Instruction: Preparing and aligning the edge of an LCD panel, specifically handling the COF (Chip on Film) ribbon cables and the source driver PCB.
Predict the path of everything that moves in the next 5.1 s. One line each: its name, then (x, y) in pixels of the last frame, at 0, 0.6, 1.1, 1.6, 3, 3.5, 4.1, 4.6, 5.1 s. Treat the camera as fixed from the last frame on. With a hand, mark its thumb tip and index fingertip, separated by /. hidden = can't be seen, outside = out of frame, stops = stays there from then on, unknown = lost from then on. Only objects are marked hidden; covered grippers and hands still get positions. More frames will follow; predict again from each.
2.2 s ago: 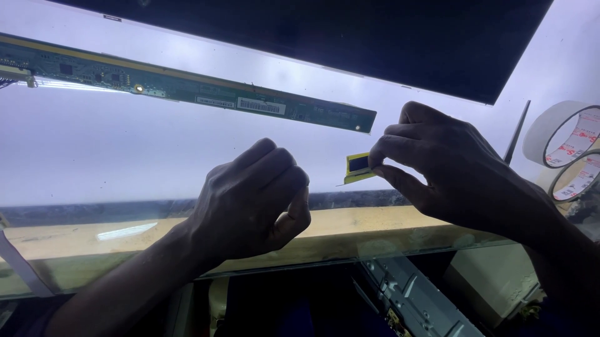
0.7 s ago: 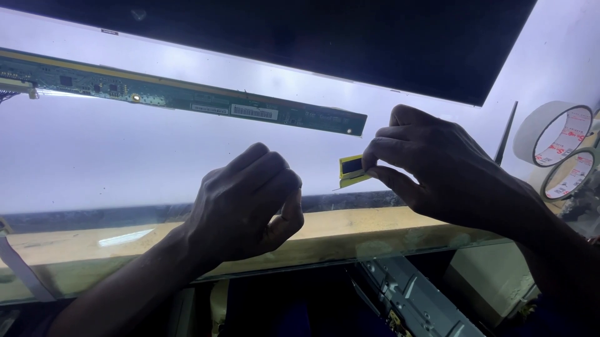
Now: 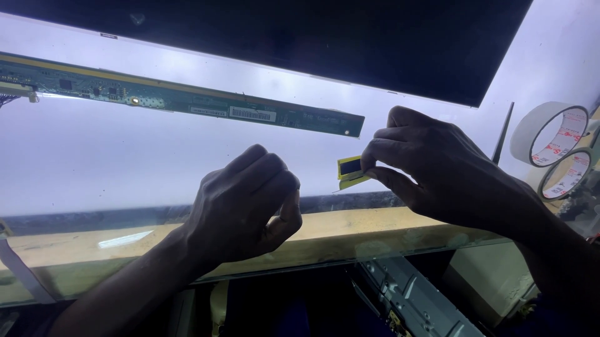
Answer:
left hand: (286, 188)/(279, 207) (286, 187)/(279, 206) (285, 187)/(279, 206) (285, 188)/(279, 205) (286, 186)/(281, 203) (333, 193)/(316, 178) (342, 188)/(335, 184) (342, 190)/(336, 188) (343, 192)/(340, 189)
right hand: (373, 176)/(371, 169) (373, 177)/(372, 171) (374, 177)/(372, 171) (373, 178)/(372, 172) (373, 177)/(370, 170) (371, 177)/(367, 170) (371, 176)/(374, 173) (374, 182)/(367, 166) (387, 178)/(385, 161)

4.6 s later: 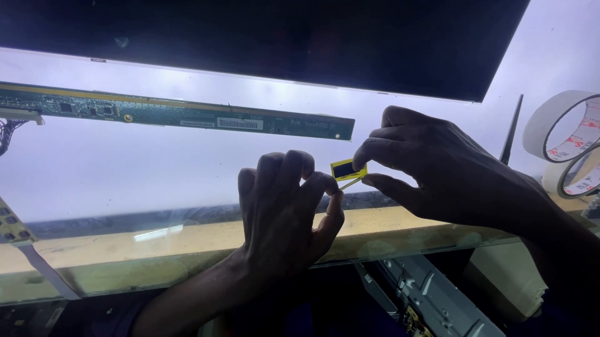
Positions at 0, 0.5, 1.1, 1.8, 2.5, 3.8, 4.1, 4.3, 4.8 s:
small yellow COF ribbon film: (350, 184) (354, 185) (357, 220) (356, 209) (361, 214) (360, 210) (363, 214) (361, 210) (363, 208)
tapered circuit board strip marked OK: hidden hidden hidden hidden hidden hidden (554, 261) (452, 262) (478, 244)
left hand: (334, 194)/(325, 192) (334, 196)/(329, 193) (336, 218)/(330, 218) (337, 227)/(349, 214) (330, 243)/(329, 239) (335, 241)/(345, 228) (345, 224)/(358, 218) (343, 216)/(356, 210) (331, 207)/(352, 205)
right hand: (367, 184)/(359, 168) (378, 182)/(375, 164) (438, 200)/(436, 200) (385, 240)/(379, 227) (543, 236)/(542, 232) unknown

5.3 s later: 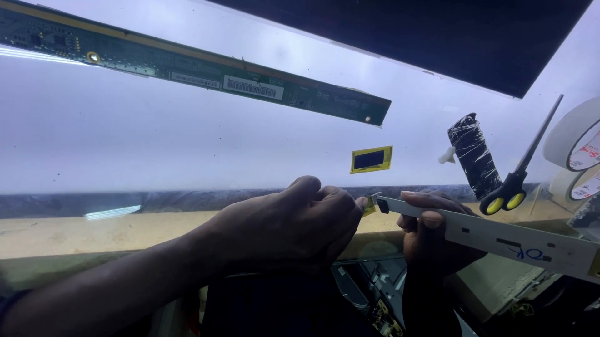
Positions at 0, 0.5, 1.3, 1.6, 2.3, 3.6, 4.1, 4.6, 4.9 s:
small yellow COF ribbon film: (369, 205) (367, 205) (366, 204) (366, 204) (367, 204) (365, 207) (361, 213) (357, 220) (354, 225)
tapered circuit board strip marked OK: (497, 238) (485, 244) (486, 248) (484, 253) (487, 255) (495, 283) (470, 291) (446, 298) (440, 306)
left hand: (336, 197)/(346, 201) (339, 200)/(326, 207) (340, 200)/(320, 211) (339, 203)/(318, 213) (343, 199)/(325, 206) (338, 204)/(340, 210) (330, 202)/(321, 190) (345, 236)/(389, 222) (319, 263)/(332, 252)
right hand: (431, 216)/(407, 198) (422, 221)/(401, 199) (428, 215)/(409, 199) (421, 221)/(402, 202) (430, 218)/(411, 203) (462, 253)/(435, 227) unknown

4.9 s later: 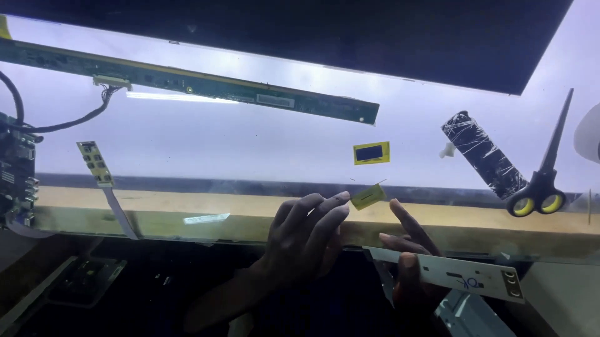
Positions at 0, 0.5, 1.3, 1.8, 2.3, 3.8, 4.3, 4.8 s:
small yellow COF ribbon film: (367, 197) (376, 199) (377, 187) (372, 184) (369, 180) (368, 180) (371, 184) (377, 206)
tapered circuit board strip marked OK: (448, 272) (475, 257) (498, 260) (483, 236) (479, 237) (471, 250) (498, 236) (506, 238)
left hand: (335, 222)/(343, 211) (359, 229)/(361, 221) (366, 207)/(375, 202) (356, 206)/(371, 191) (353, 208)/(367, 185) (353, 206)/(368, 184) (360, 207)/(369, 200) (348, 203)/(412, 194)
right hand: (408, 254)/(382, 242) (431, 242)/(399, 240) (425, 228)/(428, 228) (413, 205)/(414, 200) (414, 203)/(415, 199) (409, 206)/(410, 203) (432, 204)/(435, 206) (440, 208)/(443, 204)

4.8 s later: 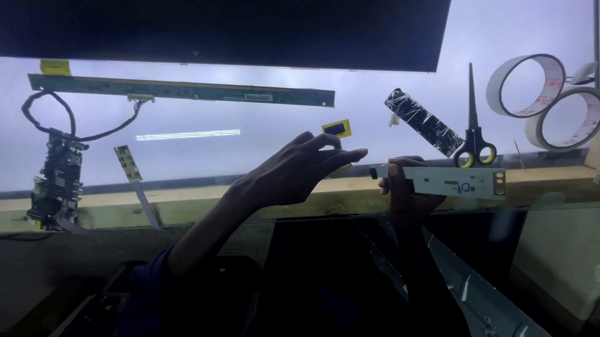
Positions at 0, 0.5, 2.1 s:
small yellow COF ribbon film: (341, 168) (340, 171) outside
left hand: (322, 172)/(362, 153) (330, 177)/(358, 157) outside

